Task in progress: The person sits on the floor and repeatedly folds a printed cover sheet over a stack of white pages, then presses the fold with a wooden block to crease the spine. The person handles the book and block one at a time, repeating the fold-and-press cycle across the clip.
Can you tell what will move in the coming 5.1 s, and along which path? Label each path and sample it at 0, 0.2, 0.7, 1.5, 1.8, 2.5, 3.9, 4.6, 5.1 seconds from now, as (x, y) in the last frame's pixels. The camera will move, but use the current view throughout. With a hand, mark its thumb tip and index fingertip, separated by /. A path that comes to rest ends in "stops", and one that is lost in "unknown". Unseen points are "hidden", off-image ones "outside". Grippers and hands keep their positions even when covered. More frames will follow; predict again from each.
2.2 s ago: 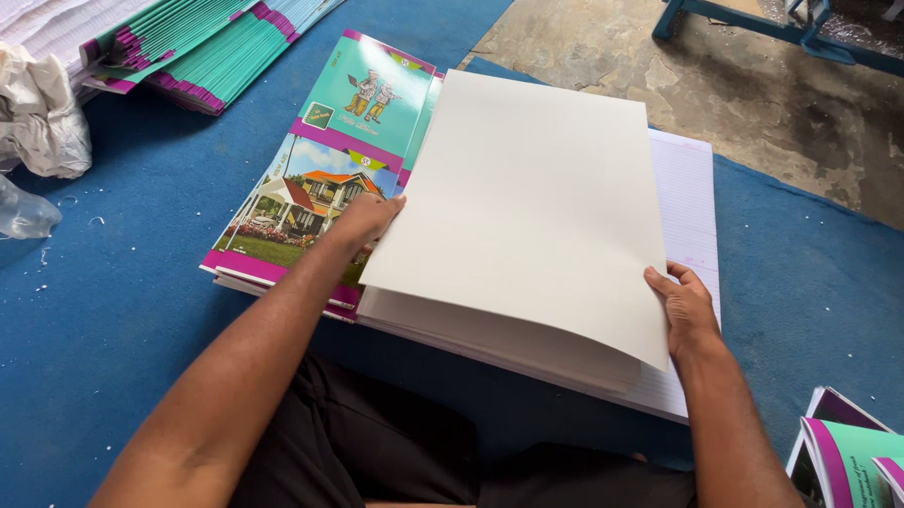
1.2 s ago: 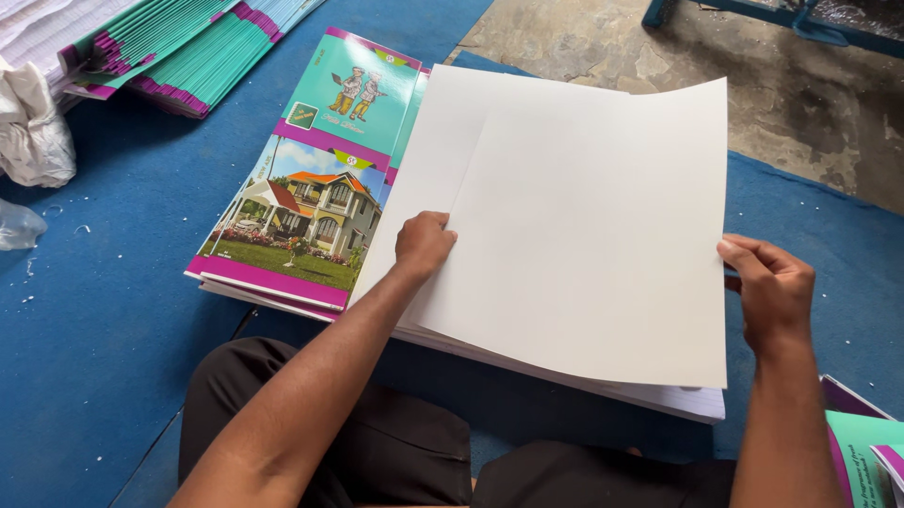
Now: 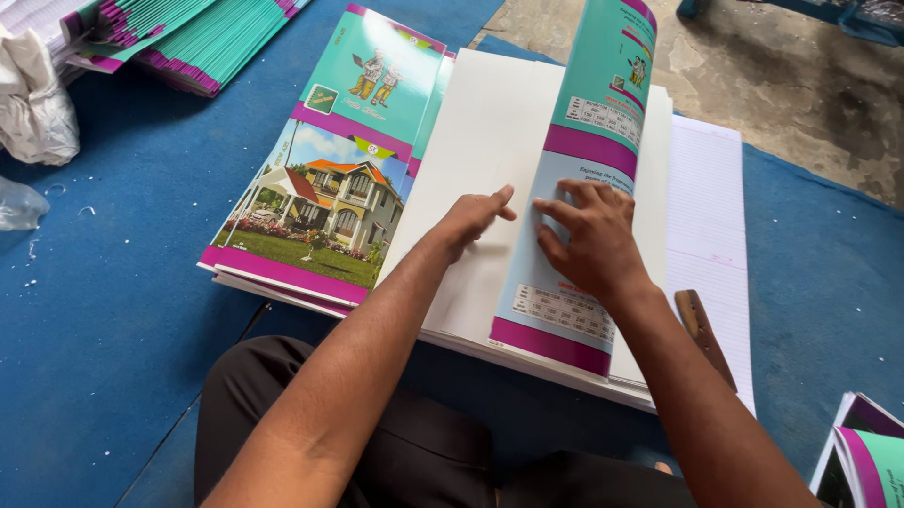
printed cover sheet: (582, 190) (574, 189) (566, 190) (557, 192) (556, 195) (556, 197) (557, 186) stops
brown wooden block: (705, 339) (705, 339) (705, 339) (705, 339) (705, 339) (705, 339) (705, 339) (705, 339) (712, 313)
left hand: (508, 194)/(510, 219) (516, 193)/(512, 208) (510, 203)/(504, 203) (483, 200)/(480, 195) (478, 200)/(481, 197) (478, 200)/(479, 196) (516, 255)/(533, 210) (523, 264)/(527, 216) (522, 264)/(525, 218)
right hand: (542, 231)/(539, 207) (528, 229)/(525, 206) (558, 175)/(573, 140) (541, 192)/(572, 154) (539, 194)/(570, 157) (539, 196)/(568, 159) (549, 212)/(566, 173) (697, 298)/(711, 279) (698, 318)/(710, 306)

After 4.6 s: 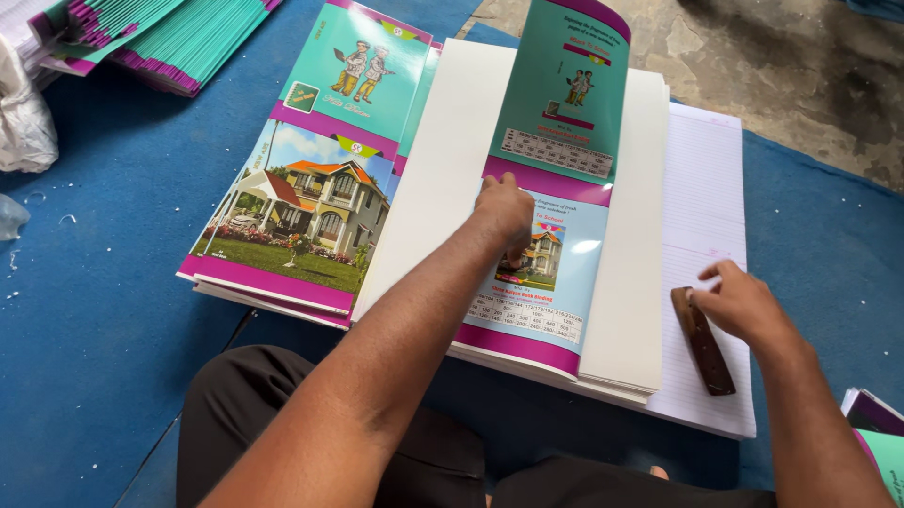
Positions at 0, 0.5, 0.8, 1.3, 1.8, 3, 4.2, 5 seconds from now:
brown wooden block: (702, 340) (708, 318) (689, 260) (597, 251) (602, 217) (611, 103) (616, 93) (612, 190)
left hand: (513, 268)/(516, 217) (512, 268)/(515, 220) (512, 269)/(516, 220) (512, 269)/(516, 217) (512, 271)/(517, 211) (505, 271)/(507, 213) (503, 264)/(509, 213) (512, 271)/(513, 191)
right hand: (691, 298)/(706, 278) (693, 318)/(705, 305) (683, 271)/(686, 252) (602, 268)/(588, 234) (609, 237)/(600, 204) (622, 135)/(623, 102) (625, 124)/(626, 97) (610, 211)/(605, 184)

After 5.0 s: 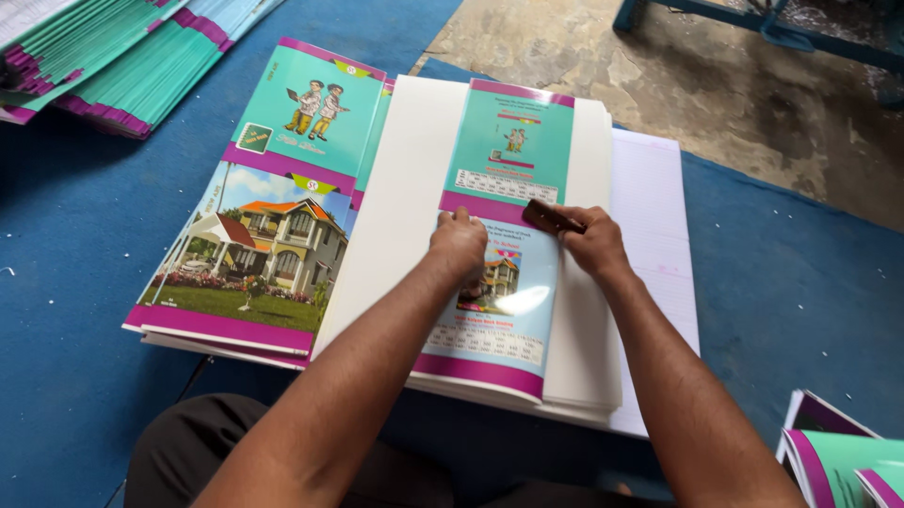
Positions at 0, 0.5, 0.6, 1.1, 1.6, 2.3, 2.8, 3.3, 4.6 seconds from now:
printed cover sheet: (497, 226) (500, 224) (501, 224) (501, 225) (502, 228) (495, 229) (481, 220) (457, 199) (284, 184)
brown wooden block: (557, 220) (544, 303) (542, 322) (541, 384) (540, 411) (660, 365) hidden hidden (683, 421)
left hand: (472, 299)/(470, 220) (473, 297)/(472, 220) (470, 297)/(472, 219) (476, 296)/(471, 230) (475, 298)/(471, 225) (555, 312)/(518, 252) (536, 293)/(504, 244) (482, 246)/(474, 231) (221, 183)/(214, 183)
right hand: (565, 236)/(558, 209) (556, 310)/(537, 288) (553, 324)/(535, 304) (556, 379)/(527, 359) (558, 403)/(529, 389) (651, 347)/(668, 318) (605, 316)/(635, 300) (585, 321)/(597, 321) (586, 324)/(603, 321)

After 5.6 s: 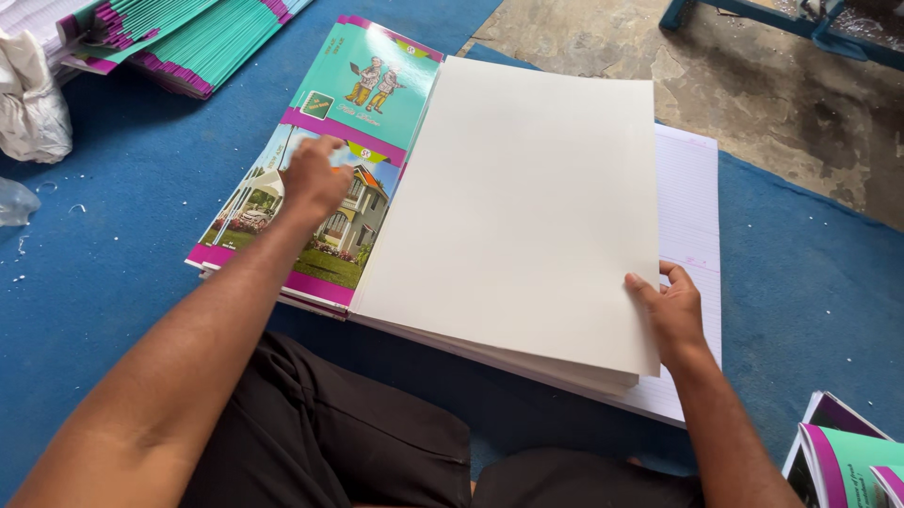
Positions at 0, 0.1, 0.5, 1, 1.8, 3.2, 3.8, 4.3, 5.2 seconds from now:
printed cover sheet: (523, 209) (527, 209) (536, 212) (583, 229) (571, 209) (517, 180) stops
left hand: (348, 168)/(338, 144) (373, 175)/(360, 155) (418, 193)/(411, 186) (456, 223)/(445, 207) (457, 219)/(475, 200) (475, 199)/(452, 190) (452, 195)/(450, 188) (450, 197)/(451, 193) (490, 214)/(491, 197)
right hand: (628, 277)/(643, 267) (635, 273)/(646, 261) (652, 283)/(669, 261) (719, 260)/(713, 245) (593, 234)/(586, 198) (509, 191)/(542, 146) (503, 197)/(537, 153) stops

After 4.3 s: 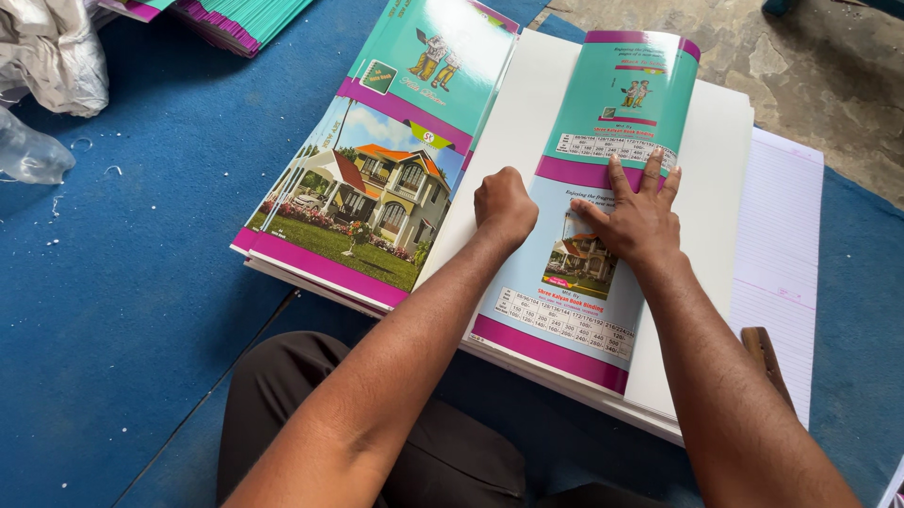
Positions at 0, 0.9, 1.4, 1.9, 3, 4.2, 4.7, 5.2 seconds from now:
brown wooden block: (767, 367) (767, 367) (767, 367) (767, 367) (799, 395) (723, 251) (720, 167) (715, 104)
left hand: (515, 202)/(515, 197) (558, 225)/(559, 206) (562, 261)/(567, 210) (565, 247)/(580, 206) (566, 254)/(596, 205) (560, 264)/(596, 206) (577, 239)/(595, 200) (577, 241)/(588, 202)
right hand: (570, 208)/(614, 159) (574, 207)/(612, 163) (600, 199)/(645, 158) (598, 211)/(636, 178) (751, 378)/(785, 352) (660, 264)/(645, 227) (668, 197)/(658, 166) (678, 150)/(678, 117)

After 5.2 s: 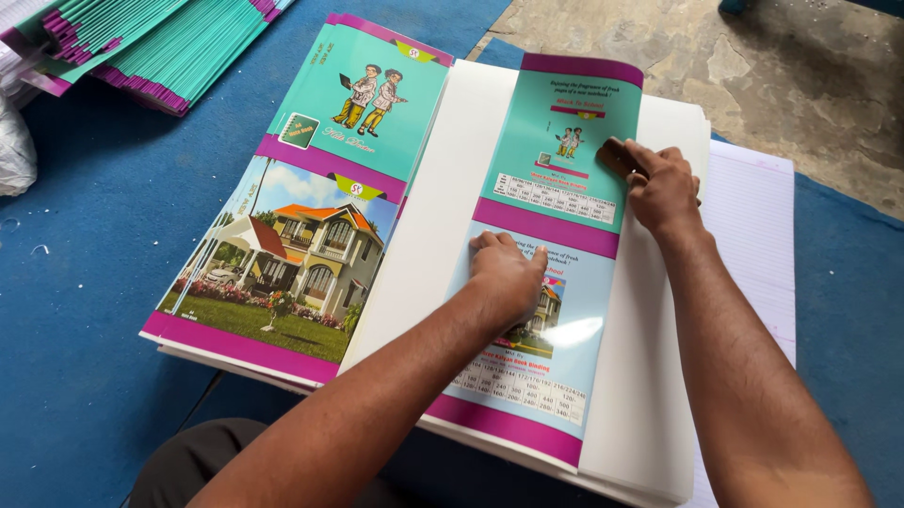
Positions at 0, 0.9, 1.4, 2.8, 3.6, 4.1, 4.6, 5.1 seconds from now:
brown wooden block: (633, 167) (648, 97) (637, 118) (610, 369) (599, 497) outside (756, 456) hidden
left hand: (527, 292)/(539, 245) (523, 296)/(533, 243) (524, 296)/(535, 243) (518, 299)/(537, 243) (506, 309)/(536, 247) (508, 290)/(530, 245) (574, 333)/(558, 287) (585, 352)/(558, 281)
right hand: (633, 178)/(630, 143) (647, 118)/(653, 93) (640, 145)/(640, 112) (604, 340)/(583, 305) (596, 450)/(561, 421) (603, 463)/(563, 435) (722, 386)/(729, 360) (699, 353)/(722, 344)

